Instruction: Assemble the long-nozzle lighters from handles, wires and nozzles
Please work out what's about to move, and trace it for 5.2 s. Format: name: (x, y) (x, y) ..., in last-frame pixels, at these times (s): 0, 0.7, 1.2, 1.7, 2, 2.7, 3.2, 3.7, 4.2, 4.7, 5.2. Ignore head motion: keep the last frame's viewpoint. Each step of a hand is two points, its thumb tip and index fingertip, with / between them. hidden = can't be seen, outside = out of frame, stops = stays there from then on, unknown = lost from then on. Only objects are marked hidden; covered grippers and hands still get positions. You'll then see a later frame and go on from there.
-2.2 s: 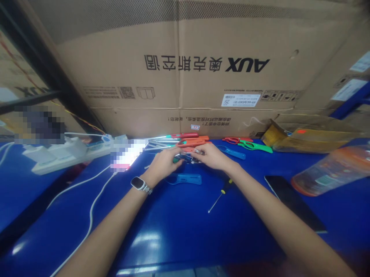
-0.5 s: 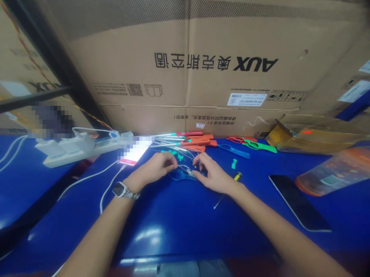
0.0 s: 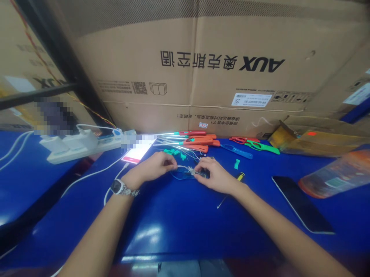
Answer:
blue lighter handle half: (187, 175) (187, 175) (187, 175) (190, 175) (191, 175) (189, 175) (189, 171) (199, 177) (205, 177) (194, 175) (189, 174)
metal nozzle with wires and fuel tank: (183, 167) (183, 168) (187, 170) (188, 169) (189, 171) (182, 171) (185, 163) (190, 162) (192, 166) (186, 169) (183, 166)
left hand: (179, 167)/(177, 171) (176, 167)/(176, 171) (182, 169)/(182, 167) (187, 175)/(188, 167) (187, 175)/(189, 169) (163, 174)/(171, 168) (168, 158)/(177, 160) (182, 157)/(181, 158) (186, 165)/(188, 162) (181, 173)/(178, 170) (177, 166)/(172, 170)
right hand: (195, 176)/(195, 175) (190, 174)/(193, 174) (189, 173)/(193, 175) (193, 171)/(195, 172) (196, 175)/(197, 173) (196, 177)/(198, 174) (197, 173)/(199, 170) (199, 173)/(199, 171) (202, 172)/(199, 171) (199, 170)/(199, 169) (193, 162)/(194, 162)

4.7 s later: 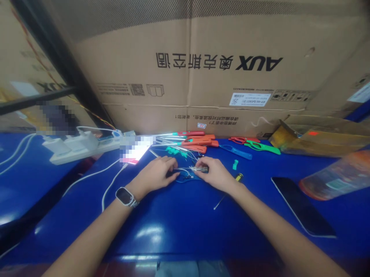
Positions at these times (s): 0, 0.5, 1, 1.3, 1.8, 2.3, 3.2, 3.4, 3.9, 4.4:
small green trigger piece: hidden hidden hidden (175, 153) (179, 161) (178, 163) (179, 167) (179, 167) (183, 172) (183, 172)
left hand: (178, 173)/(176, 171) (174, 167)/(169, 171) (167, 158)/(166, 162) (178, 162)/(182, 146) (183, 165)/(184, 157) (180, 166)/(182, 160) (179, 164)/(181, 163) (178, 169)/(184, 164) (177, 169)/(183, 171) (179, 170)/(183, 170)
right hand: (196, 171)/(196, 170) (191, 163)/(191, 162) (183, 157)/(185, 156) (176, 157)/(180, 156) (180, 164)/(182, 165) (179, 162)/(183, 171) (181, 167)/(182, 173) (182, 167)/(183, 173) (192, 174)/(192, 174) (193, 175)/(191, 177)

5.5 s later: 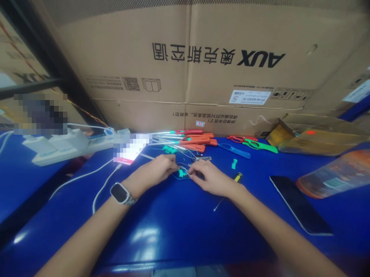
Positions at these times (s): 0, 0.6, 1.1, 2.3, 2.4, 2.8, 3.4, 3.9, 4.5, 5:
left hand: (176, 169)/(179, 173) (178, 171)/(181, 171) (176, 172)/(179, 171) (182, 179)/(181, 183) stops
right hand: (191, 176)/(190, 178) (192, 176)/(189, 175) (181, 173)/(181, 173) (189, 177)/(188, 175) (189, 176)/(188, 174) (187, 173)/(189, 179) (186, 175)/(186, 177) (186, 175)/(187, 178) (188, 175)/(187, 174) (191, 172)/(187, 174)

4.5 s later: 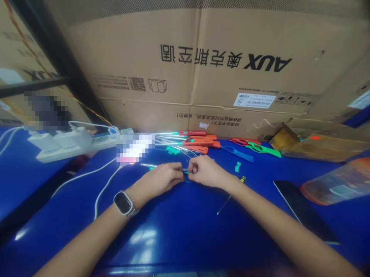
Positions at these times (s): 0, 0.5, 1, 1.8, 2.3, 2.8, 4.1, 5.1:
blue lighter handle half: (190, 180) (190, 180) (190, 180) (190, 180) (190, 180) (190, 180) (201, 175) (198, 175)
left hand: (183, 180)/(180, 185) (184, 179)/(182, 184) (183, 179)/(183, 184) (185, 179)/(184, 184) (183, 179)/(182, 184) (183, 179)/(182, 184) (188, 181)/(191, 173) (174, 161)/(176, 164)
right hand: (192, 176)/(191, 175) (194, 173)/(190, 175) (190, 173)/(190, 172) (191, 172)/(189, 174) (193, 174)/(189, 174) (191, 175)/(192, 173) (205, 178)/(201, 170) (203, 160)/(202, 164)

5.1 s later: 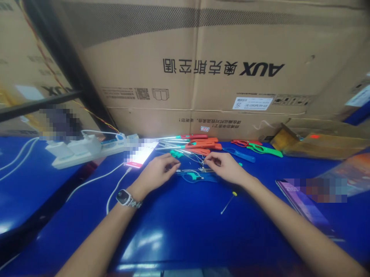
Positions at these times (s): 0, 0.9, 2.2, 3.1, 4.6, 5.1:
blue lighter handle half: (200, 177) (200, 177) (197, 176) (197, 178) (187, 179) (187, 179)
metal nozzle with wires and fuel tank: (187, 172) (199, 172) (192, 171) (191, 173) (183, 173) (180, 175)
left hand: (179, 164)/(180, 167) (198, 179)/(197, 181) (187, 168)/(191, 165) (188, 173)/(190, 174) (180, 175)/(184, 171) (172, 176)/(177, 177)
right hand: (206, 162)/(205, 166) (210, 173)/(208, 171) (210, 177)/(209, 178) (212, 178)/(206, 174) (186, 175)/(186, 176) (187, 174)/(187, 178)

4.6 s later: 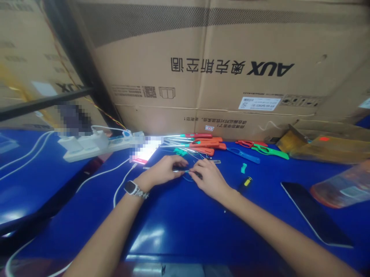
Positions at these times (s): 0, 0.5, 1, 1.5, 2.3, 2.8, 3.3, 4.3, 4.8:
blue lighter handle half: (190, 177) (190, 177) (192, 177) (200, 176) stops
blue lighter handle half: (246, 155) (246, 155) (246, 155) (246, 155) (246, 155) (246, 155) (246, 155) (232, 150) (226, 150)
green lighter handle half: (271, 152) (271, 152) (271, 152) (271, 152) (271, 152) (271, 152) (269, 148) (261, 150) (256, 152)
red lighter handle half: (247, 144) (247, 144) (247, 144) (247, 144) (247, 144) (247, 144) (258, 141) (238, 144) (238, 144)
left hand: (184, 173)/(188, 169) (175, 173)/(180, 174) (172, 172)/(178, 167) (170, 159)/(174, 158) (187, 158)/(188, 160) (237, 150)/(239, 151) (248, 144)/(250, 144) (232, 146)/(229, 150) (213, 149)/(212, 152)
right hand: (189, 173)/(189, 174) (190, 172)/(191, 176) (191, 172)/(190, 172) (185, 153)/(182, 152) (215, 155)/(211, 156) (251, 156)/(246, 153) (266, 153)/(262, 145) (233, 156)/(238, 156) (226, 156)/(222, 156)

